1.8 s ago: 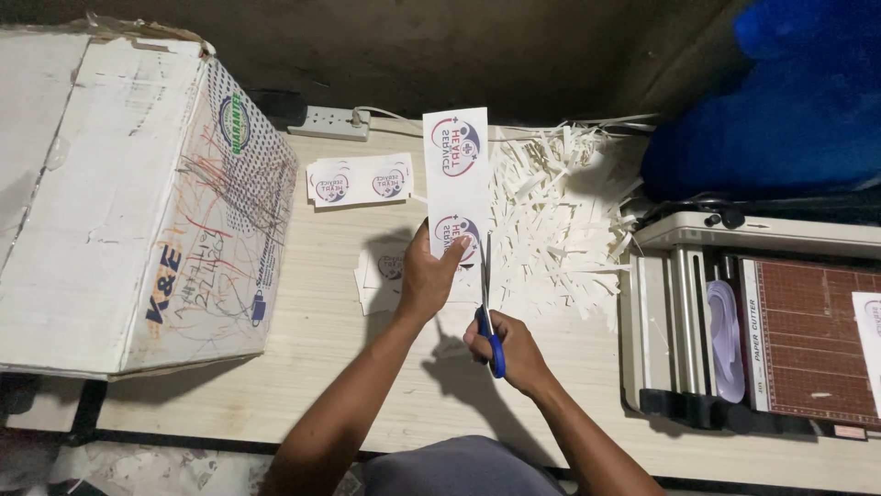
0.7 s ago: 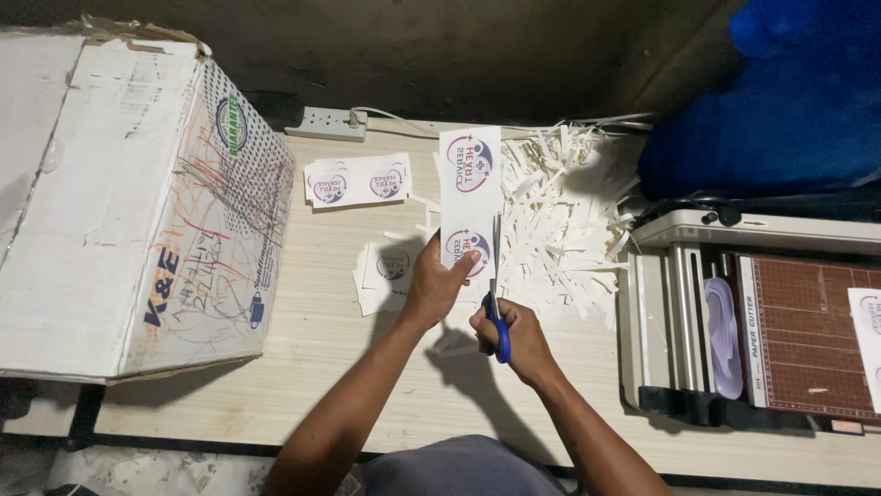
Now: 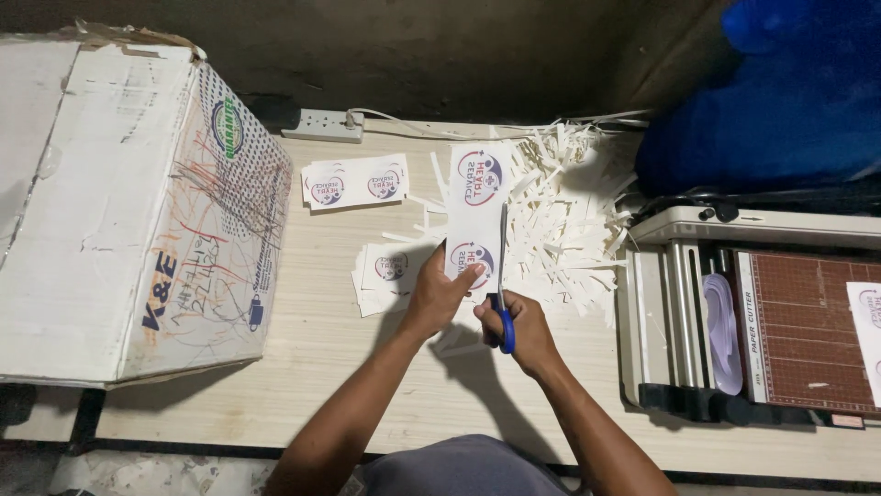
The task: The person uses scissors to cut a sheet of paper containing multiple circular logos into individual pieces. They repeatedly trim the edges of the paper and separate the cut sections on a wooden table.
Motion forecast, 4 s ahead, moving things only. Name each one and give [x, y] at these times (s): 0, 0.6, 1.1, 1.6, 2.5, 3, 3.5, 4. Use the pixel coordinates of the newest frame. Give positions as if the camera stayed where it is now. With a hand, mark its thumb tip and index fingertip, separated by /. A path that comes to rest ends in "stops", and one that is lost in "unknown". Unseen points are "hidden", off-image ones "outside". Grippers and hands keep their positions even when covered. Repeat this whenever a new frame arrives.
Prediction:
blue-handled scissors: [501, 287] [507, 280] [512, 275] [516, 274] [549, 296] [539, 292] stops
paper strip with two logos: [476, 220] [481, 226] [484, 237] [490, 256] [472, 308] [461, 304] [378, 205] [365, 183]
left hand: [481, 267]/[476, 252] [485, 274]/[482, 256] [484, 286]/[481, 269] [487, 303]/[485, 285] [430, 319]/[427, 304] [416, 310]/[417, 306] [338, 222]/[340, 218] [325, 202]/[305, 191]
right hand: [477, 308]/[483, 317] [480, 303]/[486, 314] [485, 291]/[487, 306] [487, 291]/[486, 299] [519, 312]/[526, 317] [510, 313]/[516, 317] [509, 308]/[527, 319] [514, 307]/[527, 313]

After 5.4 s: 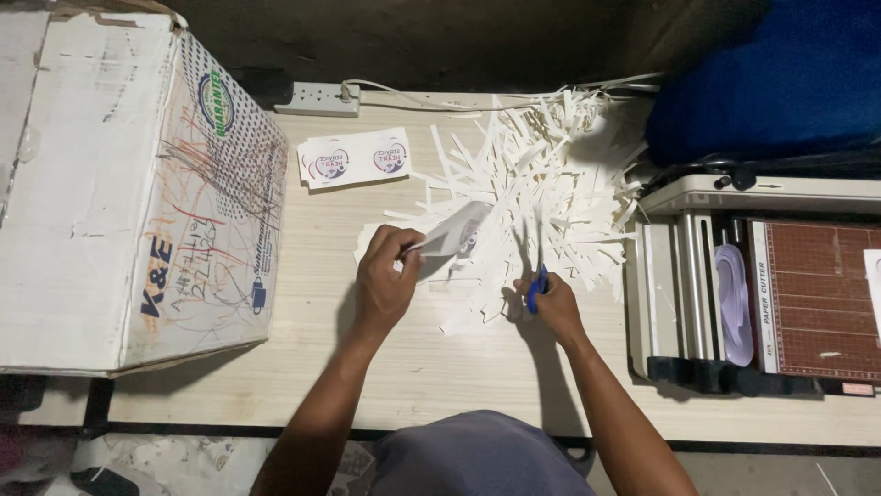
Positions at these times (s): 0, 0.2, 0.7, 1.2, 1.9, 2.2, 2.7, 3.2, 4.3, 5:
blue-handled scissors: [540, 262] [561, 250] [557, 239] [505, 274] [487, 292] [488, 293] [499, 278] [502, 278] [511, 274] [487, 293]
paper strip with two logos: [449, 234] [472, 236] [456, 245] [403, 239] [405, 228] [407, 227] [425, 235] [429, 235] [450, 189] [450, 174]
left hand: [415, 249]/[417, 238] [414, 251]/[419, 239] [444, 271]/[436, 250] [465, 246]/[462, 238] [465, 232]/[462, 226] [466, 231]/[466, 225] [481, 247]/[477, 238] [486, 250]/[480, 242] [463, 249]/[456, 238] [459, 233]/[453, 218]
right hand: [515, 282]/[528, 288] [536, 261]/[529, 262] [519, 264]/[528, 272] [480, 302]/[483, 299] [467, 318]/[473, 325] [468, 315]/[477, 327] [475, 300]/[482, 308] [479, 300]/[487, 312] [488, 298]/[490, 302] [467, 319]/[473, 324]

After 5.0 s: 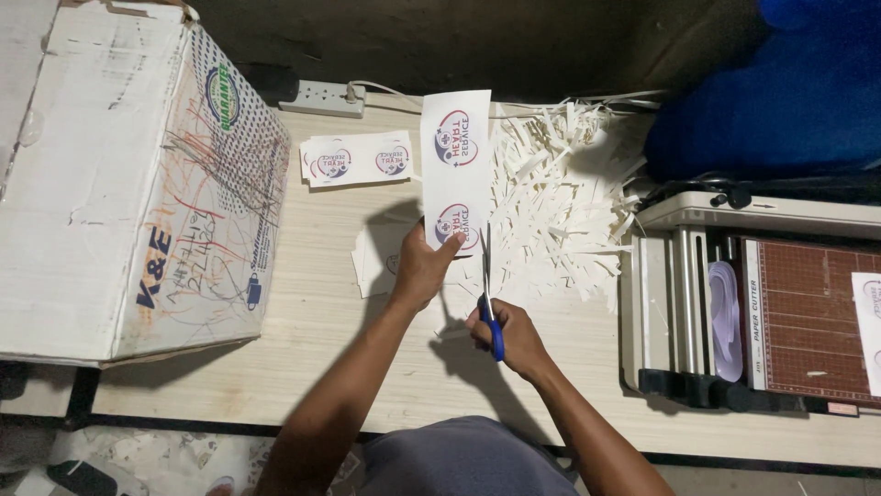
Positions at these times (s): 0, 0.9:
paper strip with two logos: [456, 176] [470, 192]
left hand: [463, 235]/[458, 220] [474, 250]/[468, 234]

